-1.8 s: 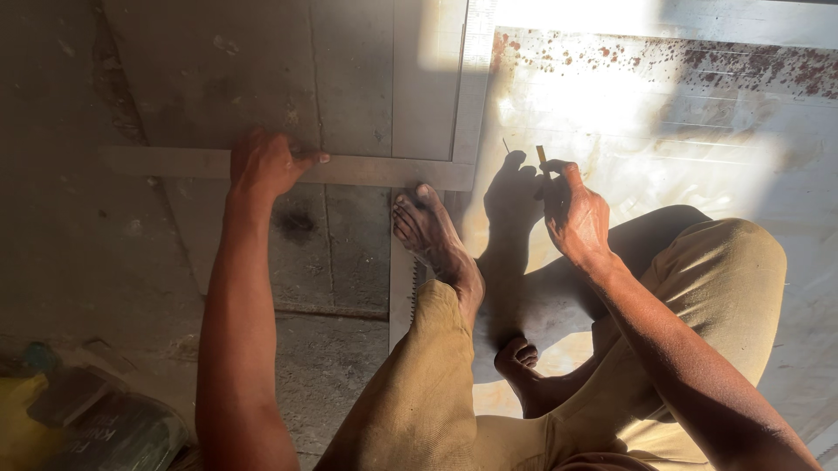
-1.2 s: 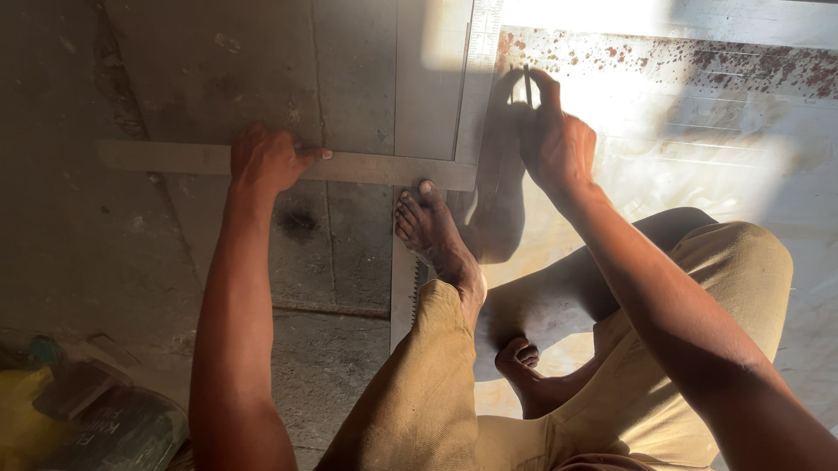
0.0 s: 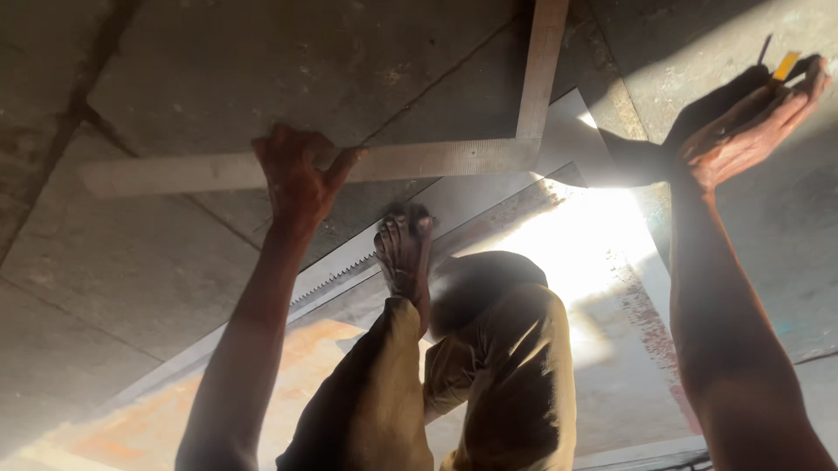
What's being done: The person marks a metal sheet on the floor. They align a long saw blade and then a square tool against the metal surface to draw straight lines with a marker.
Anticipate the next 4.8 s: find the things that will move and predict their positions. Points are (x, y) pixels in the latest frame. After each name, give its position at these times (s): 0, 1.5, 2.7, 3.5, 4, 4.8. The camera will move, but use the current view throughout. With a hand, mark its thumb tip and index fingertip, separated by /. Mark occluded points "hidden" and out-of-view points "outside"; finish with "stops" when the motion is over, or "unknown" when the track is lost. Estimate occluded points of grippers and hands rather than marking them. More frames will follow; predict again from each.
L-shaped steel square: (412, 160) (518, 260) (530, 263) (531, 261) (535, 266) (536, 258)
small yellow marker: (784, 69) (763, 35) (576, 246) (577, 250) (574, 247) (593, 202)
left hand: (364, 154)/(330, 152) (482, 306)/(476, 318) (504, 308)/(500, 324) stops
right hand: (760, 103)/(813, 57) (725, 91)/(797, 44) (588, 251)/(587, 245) (590, 252)/(589, 250) (588, 252)/(575, 235) (600, 217)/(599, 200)

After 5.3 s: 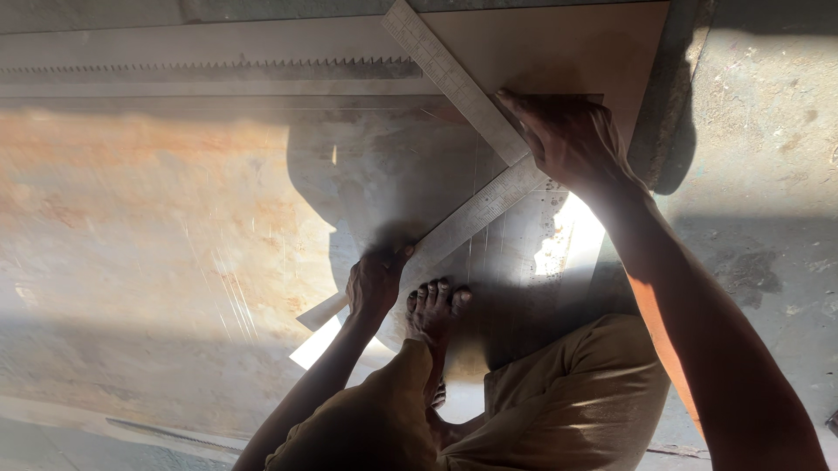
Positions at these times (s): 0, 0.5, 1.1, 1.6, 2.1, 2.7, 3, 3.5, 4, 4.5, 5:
L-shaped steel square: (474, 215) (477, 212) (472, 213) (465, 221) (468, 218) (465, 221) (460, 225) (443, 238) (194, 294) (167, 192) (164, 196)
small yellow marker: hidden hidden hidden (583, 169) (552, 142) (584, 180) (601, 201) (633, 239) (444, 151) (276, 73) (222, 83)
left hand: (410, 248)/(395, 269) (410, 248)/(396, 266) (407, 249)/(397, 262) (399, 257)/(389, 260) (405, 255)/(383, 280) (404, 253)/(385, 280) (405, 253)/(386, 273) (397, 259)/(391, 256) (195, 344)/(168, 335) (197, 257)/(173, 255) (181, 252)/(169, 241)
right hand: (525, 127)/(505, 94) (570, 171)/(542, 145) (586, 178)/(563, 155) (588, 187)/(588, 173) (561, 162)/(561, 140) (519, 152)/(495, 119) (505, 138)/(482, 107) (632, 259)/(629, 243) (611, 344)/(615, 327) (271, 65)/(263, 54) (188, 61)/(178, 60)

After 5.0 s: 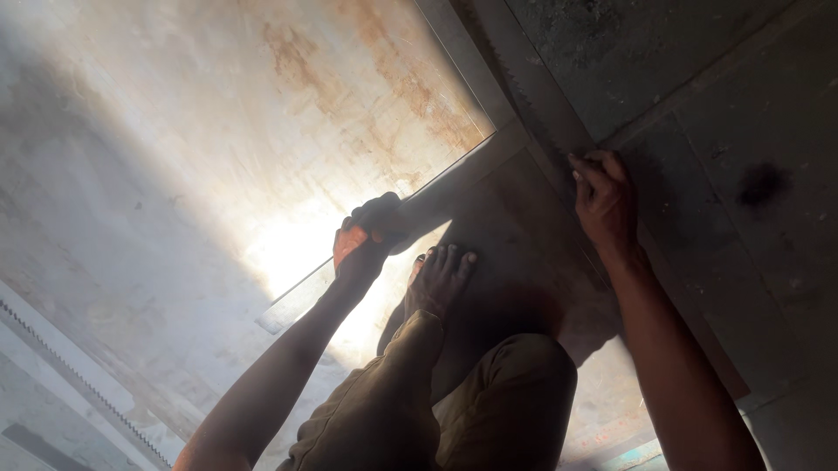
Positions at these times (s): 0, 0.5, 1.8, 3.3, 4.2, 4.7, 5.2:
L-shaped steel square: (443, 190) (445, 189) (447, 191) (441, 217) (442, 217) (404, 208) (366, 227)
small yellow marker: (589, 208) (556, 173) (519, 166) (522, 148) (611, 216) (719, 298) (622, 284)
left hand: (400, 232)/(391, 209) (404, 228)/(394, 204) (404, 230)/(390, 205) (382, 244)/(378, 253) (378, 248)/(376, 259) (346, 272)/(335, 270) (439, 291)/(453, 262)
right hand: (583, 172)/(574, 160) (555, 176)/(554, 163) (517, 171)/(517, 161) (530, 158)/(530, 143) (540, 202)/(532, 184) (650, 306)/(695, 260) (728, 360)/outside

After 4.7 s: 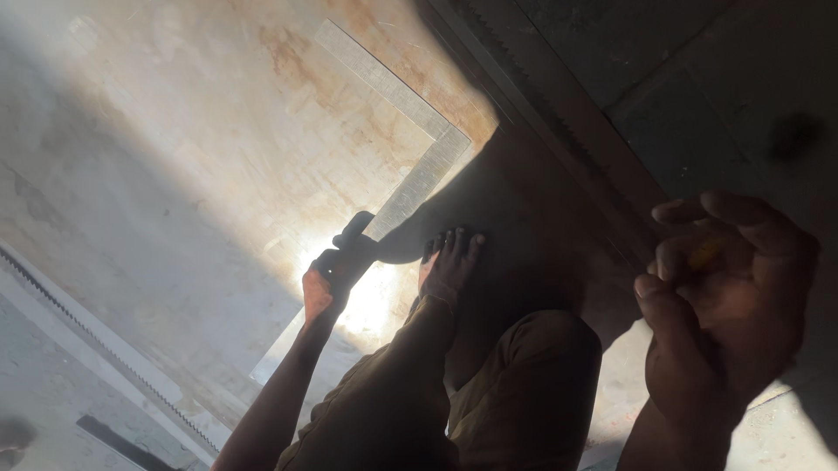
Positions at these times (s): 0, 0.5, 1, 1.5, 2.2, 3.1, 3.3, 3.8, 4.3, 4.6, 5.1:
L-shaped steel square: (407, 198) (374, 220) (347, 169) (324, 145) (337, 141) (341, 141) (339, 140) (307, 172) outside outside outside
small yellow marker: (706, 253) (621, 253) (578, 253) (507, 192) (428, 125) hidden hidden hidden hidden hidden hidden
left hand: (355, 264)/(345, 263) (451, 278)/(462, 249) (263, 293)/(244, 285) (227, 250)/(223, 230) (235, 266)/(223, 231) (240, 264)/(232, 229) (236, 261)/(228, 226) (196, 299)/(185, 288) outside outside outside
right hand: (638, 268)/(678, 215) (651, 293)/(751, 222) (550, 240)/(576, 217) (414, 143)/(422, 83) (412, 131)/(412, 76) (480, 210)/(530, 158) (514, 258)/(578, 204) (531, 251)/(558, 221) (64, 410)/(200, 347) outside unknown

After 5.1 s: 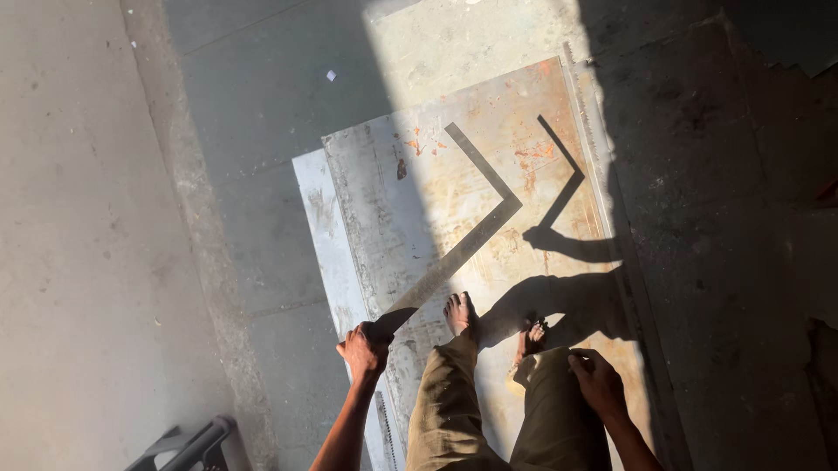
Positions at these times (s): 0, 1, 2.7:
L-shaped steel square: (458, 255) (496, 122) (528, 140)
left hand: (391, 338)/(375, 331) (423, 140)/(420, 141) (467, 196)/(470, 197)
right hand: (572, 358)/(575, 353) (416, 187)/(421, 189) (479, 194)/(503, 198)

